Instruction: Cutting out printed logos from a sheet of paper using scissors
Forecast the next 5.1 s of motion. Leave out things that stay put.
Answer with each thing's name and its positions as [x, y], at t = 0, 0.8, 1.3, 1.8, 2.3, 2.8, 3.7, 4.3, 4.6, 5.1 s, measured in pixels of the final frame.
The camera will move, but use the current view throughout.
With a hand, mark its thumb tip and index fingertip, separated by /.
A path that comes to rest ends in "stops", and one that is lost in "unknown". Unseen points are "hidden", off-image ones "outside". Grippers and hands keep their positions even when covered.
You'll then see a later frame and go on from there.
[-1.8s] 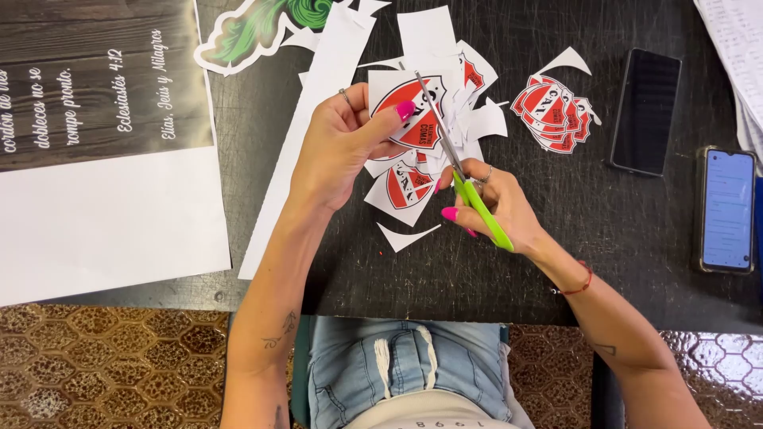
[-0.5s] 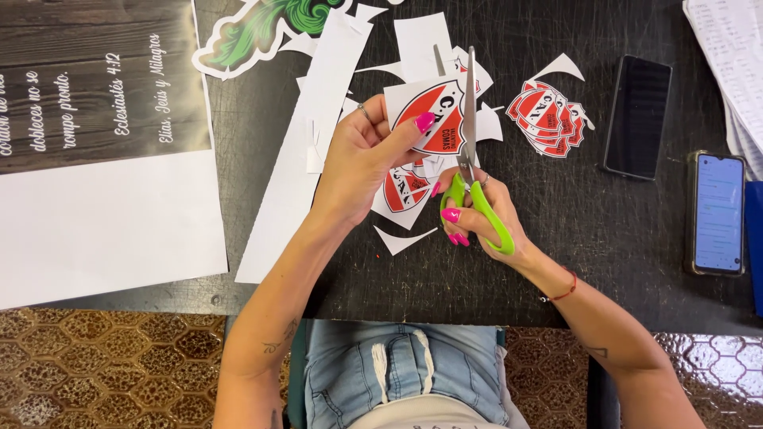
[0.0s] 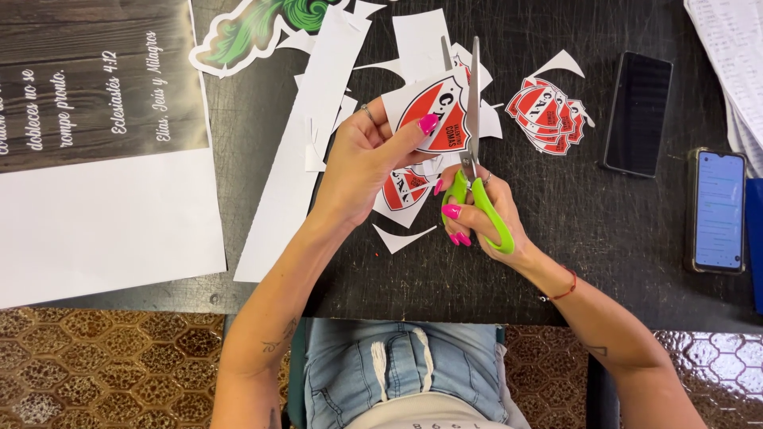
red shield logo cutout: [432, 116] [440, 122] [436, 113] [410, 138] [411, 140] [412, 140] [425, 144] [439, 145] [443, 144] [455, 139]
left hand: [430, 127]/[424, 110] [442, 138]/[441, 116] [436, 126]/[430, 110] [411, 156]/[409, 143] [411, 156]/[405, 146] [411, 155]/[408, 143] [427, 164]/[434, 143] [437, 162]/[445, 150] [440, 162]/[447, 153] [456, 155]/[454, 146]
right hand: [448, 211]/[441, 191] [446, 203]/[443, 187] [437, 201]/[439, 189] [453, 217]/[443, 191] [452, 221]/[439, 195] [446, 221]/[436, 197] [442, 219]/[437, 200] [442, 213]/[438, 198] [442, 208]/[438, 192] [437, 199]/[439, 190]

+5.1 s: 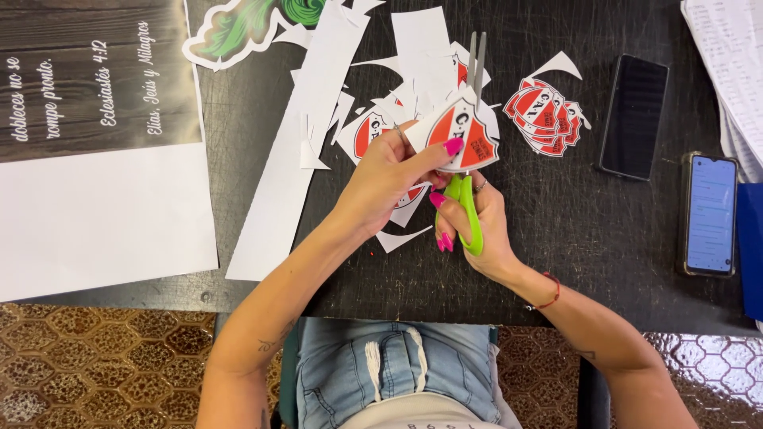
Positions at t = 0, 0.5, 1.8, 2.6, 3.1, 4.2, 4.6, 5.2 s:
green-handled scissors: [464, 170] [454, 172] [453, 175] [458, 171] [506, 142] [460, 163] stops
red shield logo cutout: [455, 137] [407, 146] [404, 152] [420, 148] [441, 150] [424, 100] stops
left hand: [455, 153]/[454, 144] [399, 151]/[412, 138] [409, 167]/[412, 165] [423, 164]/[434, 154] [437, 163]/[434, 131] [423, 110]/[415, 110] stops
right hand: [435, 198]/[437, 189] [439, 218]/[430, 182] [439, 220]/[432, 196] [438, 211]/[434, 194] [467, 167]/[474, 145] [437, 205]/[431, 175] [437, 199]/[433, 177] [438, 201]/[435, 184]

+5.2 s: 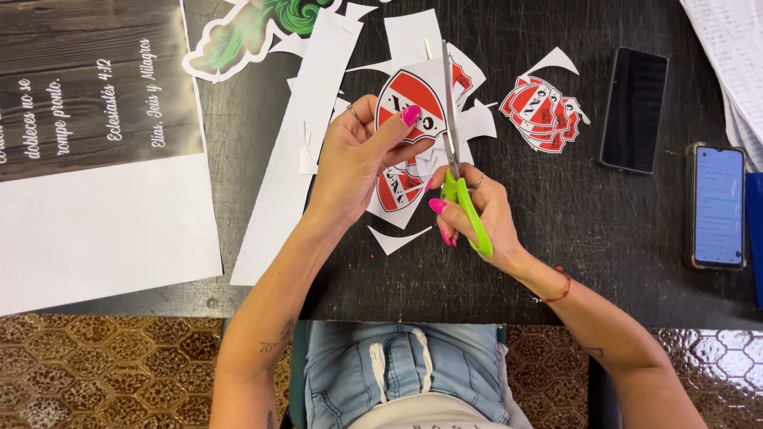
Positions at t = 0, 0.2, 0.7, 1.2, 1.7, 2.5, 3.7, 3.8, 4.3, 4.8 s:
green-handled scissors: [455, 168] [455, 170] [449, 174] [447, 176] [451, 174] [450, 178] [439, 187] [438, 188] [433, 192] [444, 168]
red shield logo cutout: [411, 106] [409, 107] [398, 109] [389, 112] [405, 137] [399, 145] [379, 155] [376, 157] [364, 163] [367, 130]
left hand: [411, 115]/[406, 116] [413, 114]/[405, 115] [405, 115]/[395, 120] [397, 119]/[384, 126] [413, 144]/[397, 146] [406, 156]/[397, 155] [381, 165]/[368, 163] [382, 165]/[365, 163] [367, 173]/[351, 169] [372, 134]/[347, 137]
right hand: [434, 204]/[430, 187] [434, 206]/[432, 192] [430, 208]/[429, 196] [429, 213]/[428, 200] [429, 212]/[426, 191] [431, 218]/[428, 200] [426, 226]/[423, 211] [425, 227]/[422, 212] [422, 229]/[418, 218] [429, 200]/[428, 196]

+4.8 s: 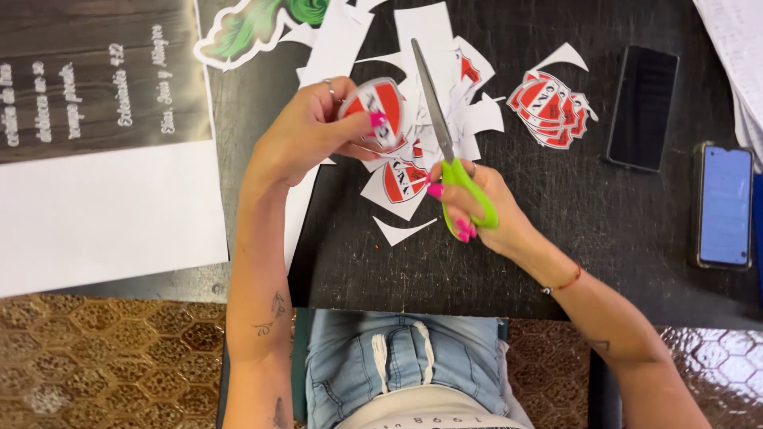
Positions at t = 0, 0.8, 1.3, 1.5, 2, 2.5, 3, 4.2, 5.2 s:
green-handled scissors: [448, 157] [638, 71] [611, 69] [579, 82] [572, 81] [506, 125] [521, 116] [469, 177] [463, 189]
red shield logo cutout: [373, 114] [538, 100] stops
paper strip printed with red shield logos: [426, 36] [437, 27] [418, 69] [419, 70] [426, 44] [446, 202] [416, 118] [406, 144] [401, 141]
left hand: [377, 119]/[353, 122] [457, 75]/[475, 59] [450, 41]/[453, 24] [412, 57]/[404, 24] [413, 35]/[398, 12] [390, 255]/[432, 274] [399, 150]/[401, 131] [383, 163]/[394, 155] [396, 144]/[394, 131]
right hand: [432, 188]/[432, 185] [602, 90]/[650, 72] [571, 103]/[614, 68] [544, 105]/[568, 82] [537, 117]/[549, 97] [474, 162]/[484, 148] [490, 146]/[493, 119] [471, 211]/[460, 187] [455, 228]/[448, 192]

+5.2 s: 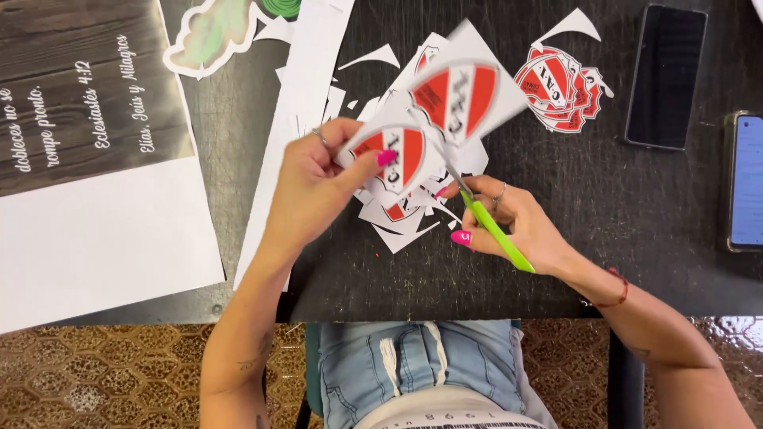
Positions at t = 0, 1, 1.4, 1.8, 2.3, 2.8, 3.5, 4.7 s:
green-handled scissors: [466, 194] [462, 197] [461, 196] [463, 168] [473, 174] [468, 178] [468, 181] [475, 183]
paper strip printed with red shield logos: [391, 155] [378, 167] [374, 173] [380, 75] [418, 113] [404, 109] [408, 113] [418, 123]
paper square with red shield logo: hidden [442, 120] [381, 115] stops
left hand: [386, 158]/[383, 142] [376, 167]/[379, 150] [367, 172]/[368, 163] [381, 106]/[380, 96] [426, 124]/[422, 115] [410, 122]/[408, 107] [413, 126]/[412, 119] [428, 137]/[426, 129]
right hand: [459, 238]/[449, 197] [455, 237]/[447, 218] [457, 238]/[450, 223] [444, 214]/[437, 182] [450, 217]/[444, 178] [445, 220]/[439, 178] [446, 216]/[445, 192] [453, 219]/[450, 199]

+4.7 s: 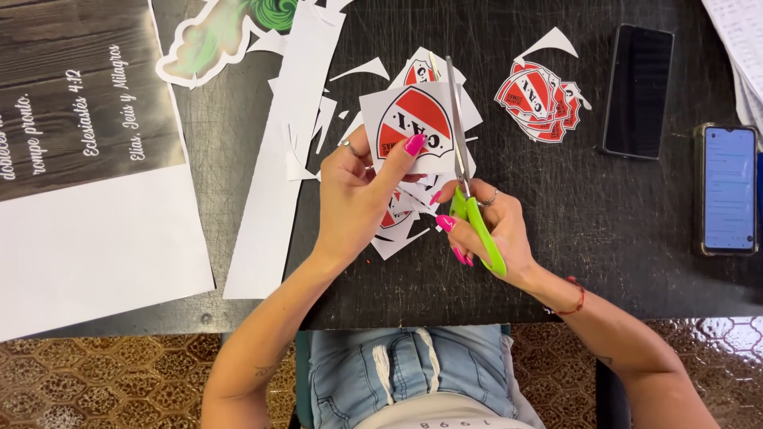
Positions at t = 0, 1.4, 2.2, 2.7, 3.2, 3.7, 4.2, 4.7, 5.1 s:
green-handled scissors: [465, 188] [472, 186] [471, 192] [470, 195] [469, 196] [468, 196] [466, 194] [484, 182] [493, 158]
paper strip printed with red shield logos: [410, 129] [423, 155] [418, 154] [412, 153] [408, 154] [402, 152] [399, 150] [398, 163] [415, 184]
left hand: [420, 142]/[418, 135] [433, 164]/[434, 155] [422, 173]/[422, 161] [418, 174]/[418, 158] [413, 174]/[413, 161] [413, 172]/[409, 162] [410, 170]/[405, 157] [388, 170]/[393, 173] [403, 135]/[382, 93]
right hand: [444, 224]/[440, 204] [448, 225]/[448, 204] [451, 230]/[444, 214] [450, 233]/[446, 216] [449, 235]/[445, 219] [451, 235]/[445, 219] [447, 232]/[443, 218] [453, 215]/[451, 197] [451, 200]/[470, 162]

